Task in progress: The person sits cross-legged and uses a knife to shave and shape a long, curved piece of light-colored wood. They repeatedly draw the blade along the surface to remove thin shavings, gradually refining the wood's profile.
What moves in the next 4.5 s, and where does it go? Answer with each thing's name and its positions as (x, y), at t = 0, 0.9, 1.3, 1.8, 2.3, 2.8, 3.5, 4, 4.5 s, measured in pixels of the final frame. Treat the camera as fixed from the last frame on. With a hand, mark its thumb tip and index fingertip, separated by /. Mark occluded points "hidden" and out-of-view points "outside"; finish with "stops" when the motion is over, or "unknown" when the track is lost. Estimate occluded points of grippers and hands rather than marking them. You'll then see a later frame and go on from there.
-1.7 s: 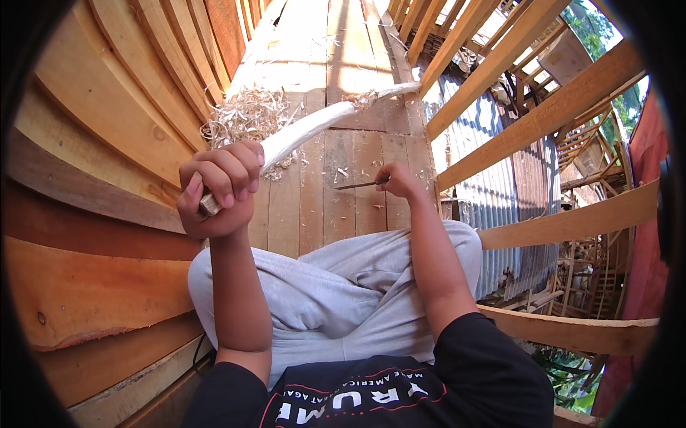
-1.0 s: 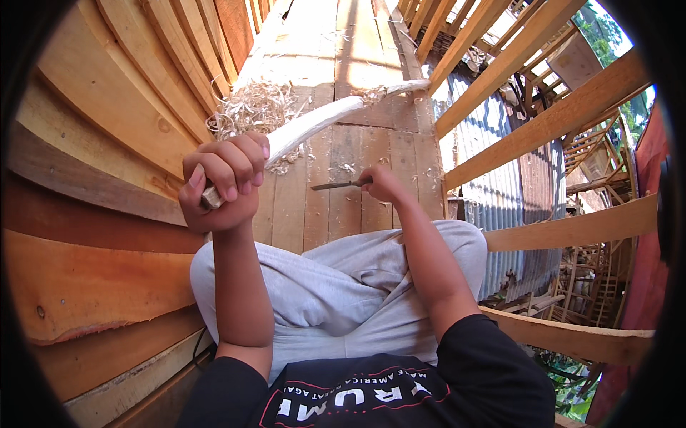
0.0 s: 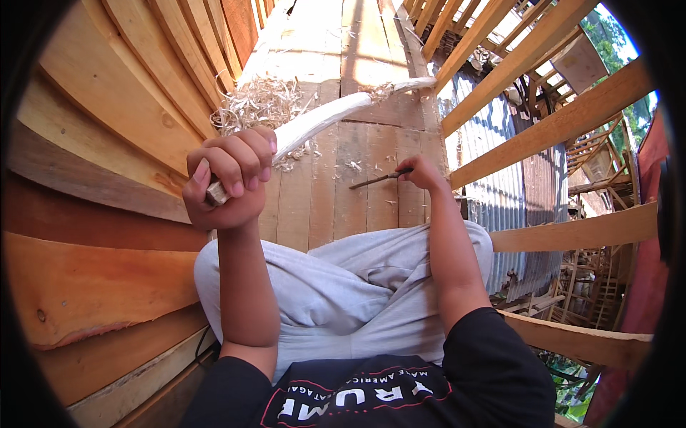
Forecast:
knife: (386, 178) (415, 168) (430, 154) (420, 202) (414, 203) (394, 176) (362, 172) (357, 184) (326, 195)
right hand: (402, 181)/(398, 172) (433, 173)/(428, 164) (437, 164)/(440, 168) (421, 190)/(423, 191) (409, 192)/(413, 193) (388, 184)/(390, 180) (354, 180)/(360, 181) (352, 206)/(357, 194) (338, 210)/(329, 197)

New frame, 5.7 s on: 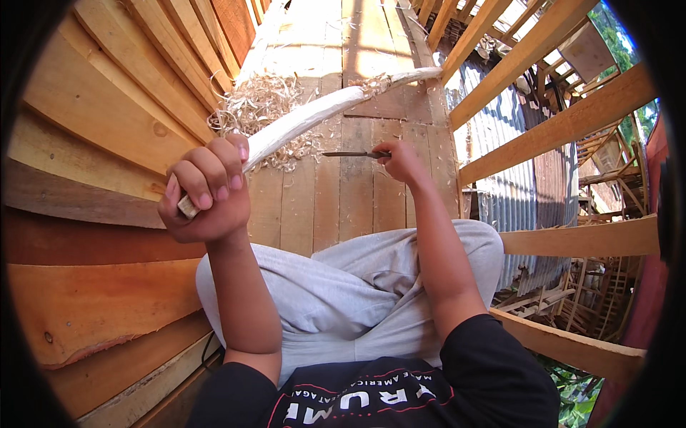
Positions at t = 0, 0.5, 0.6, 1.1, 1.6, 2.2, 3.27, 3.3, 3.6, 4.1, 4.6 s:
knife: (362, 154) (353, 187) (359, 187) (371, 162) (377, 206) (359, 192) (384, 141) (401, 144) (374, 164) (361, 144) (377, 149)
left hand: (170, 186)/(199, 207) (169, 187)/(197, 209) (168, 186)/(197, 208) (178, 184)/(201, 209) (170, 184)/(197, 205) (176, 186)/(199, 210) (170, 180)/(196, 201) (170, 179)/(196, 200) (173, 177)/(198, 198) (165, 183)/(190, 203) (174, 173)/(199, 196)
right hand: (381, 165)/(374, 153) (368, 182)/(360, 178) (376, 178)/(366, 171) (388, 171)/(379, 163) (396, 190)/(386, 185) (377, 187)/(366, 180) (391, 160)/(391, 152) (396, 159)/(397, 152) (373, 177)/(374, 176) (362, 158)/(361, 158) (367, 161)/(371, 155)

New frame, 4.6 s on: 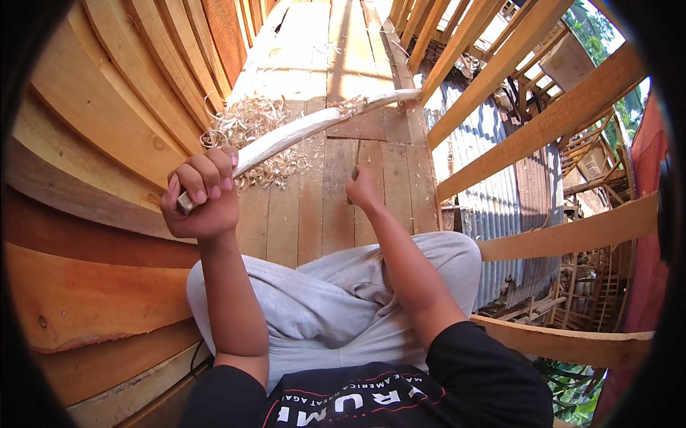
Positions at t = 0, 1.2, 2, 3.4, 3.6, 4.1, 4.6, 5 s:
long curved pale wood piece: (294, 132) (288, 134) (280, 135) (268, 135) (265, 135) stops
knife: (356, 169) (358, 229) (327, 209) (325, 204) (326, 204) (326, 191) (324, 171) (323, 174)
right hand: (347, 180)/(350, 175) (352, 222)/(360, 207) (331, 222)/(329, 211) (325, 228)/(328, 215) (324, 230)/(328, 212) (326, 219)/(330, 196) (325, 189)/(331, 169) (317, 194)/(329, 171)

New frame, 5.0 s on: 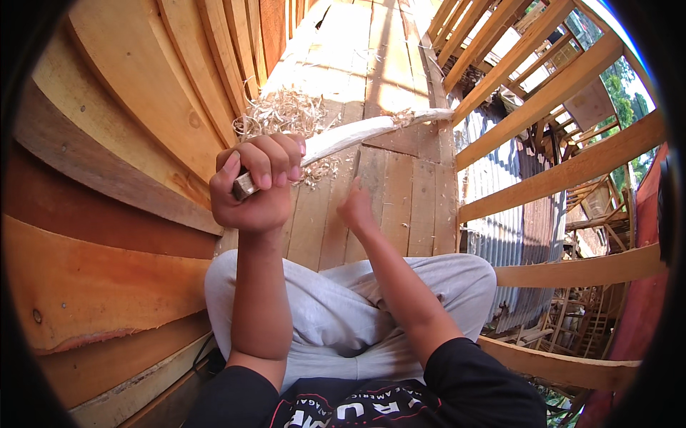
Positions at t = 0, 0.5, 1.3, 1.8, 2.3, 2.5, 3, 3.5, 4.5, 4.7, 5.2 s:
long curved pale wood piece: (343, 136) (346, 135) (343, 135) (344, 135) (345, 136) (343, 135) (346, 134) (356, 135) (412, 146) (409, 146) (414, 153)
knife: (355, 180) (334, 186) (333, 186) (328, 192) (328, 184) (349, 177) (345, 175) (380, 182) (354, 161) (366, 159) (336, 177)
left hand: (232, 161)/(258, 185) (227, 161)/(253, 185) (228, 163)/(247, 189) (225, 163)/(250, 185) (228, 162)/(249, 187) (227, 162)/(247, 188) (228, 161)/(249, 190) (224, 155)/(243, 181) (237, 180)/(276, 228) (241, 174)/(274, 226) (258, 197)/(286, 239)
right hand: (346, 198)/(361, 178) (327, 204)/(339, 181) (325, 199)/(335, 183) (319, 215)/(325, 204) (323, 196)/(330, 176) (339, 186)/(349, 168) (335, 182)/(343, 167) (389, 193)/(388, 190) (391, 161)/(383, 194) (401, 164)/(391, 189) (381, 176)/(376, 205)

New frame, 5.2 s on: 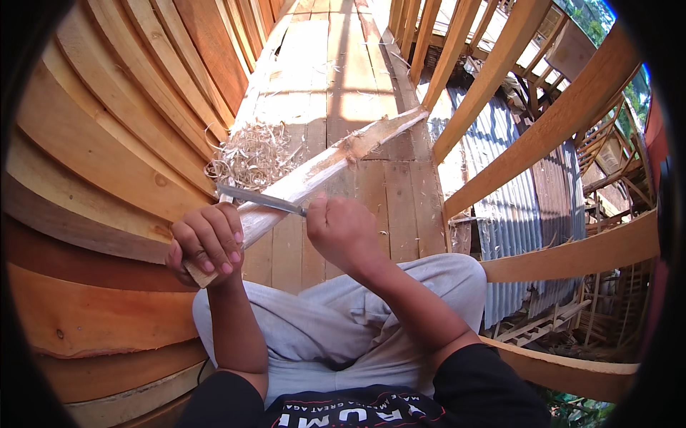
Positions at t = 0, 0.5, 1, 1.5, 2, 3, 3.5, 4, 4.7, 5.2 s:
knife: (279, 204) (345, 156) (301, 186) (322, 169) (388, 131) (358, 150) (356, 158) (426, 135) (406, 210) (416, 191)
left hand: (170, 245)/(206, 272) (173, 245)/(210, 272) (175, 248)/(212, 276) (175, 249)/(212, 277) (178, 256)/(215, 283) (170, 244)/(211, 270) (171, 246)/(210, 270) (171, 242)/(208, 267) (168, 236)/(202, 263) (168, 233)/(201, 259)
right hand: (319, 195)/(328, 222) (371, 166)/(368, 190) (338, 186)/(342, 211) (357, 174)/(357, 200) (403, 150)/(407, 174) (359, 156)/(370, 179) (359, 149)/(379, 183) (420, 142)/(430, 161) (417, 218)/(419, 212) (421, 204)/(423, 196)

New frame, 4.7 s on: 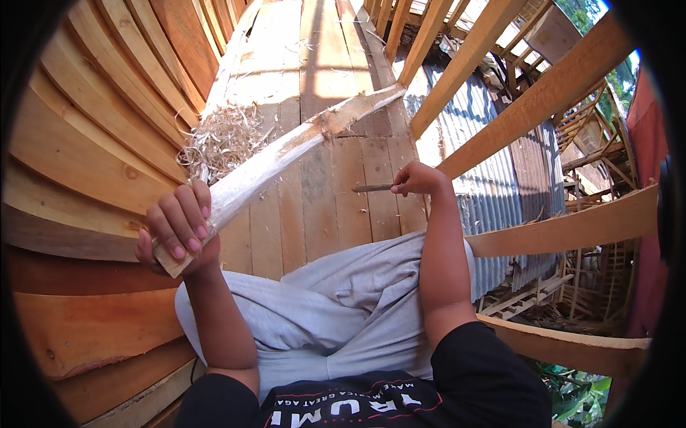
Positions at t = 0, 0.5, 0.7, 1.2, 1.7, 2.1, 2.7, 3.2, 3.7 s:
long curved pale wood piece: (287, 150) (276, 152) (274, 153) (274, 154) (280, 152) (284, 150) stops
knife: (384, 187) (393, 168) (382, 205) (367, 189) (362, 161) (386, 171) (389, 168) (392, 165) (418, 177)
left hand: (138, 233)/(176, 259) (138, 230)/(175, 254) (138, 230)/(175, 253) (137, 230)/(174, 253) (138, 227)/(174, 253) (139, 224)/(174, 248) (144, 218)/(175, 245) (137, 219)/(170, 244) (144, 218)/(171, 242)
right hand: (396, 194)/(398, 189) (399, 180)/(401, 172) (395, 201)/(394, 195) (379, 189)/(380, 184) (369, 172)/(370, 163) (385, 191)/(390, 187) (402, 179)/(406, 174) (389, 182)/(395, 183) (389, 186)/(394, 186)

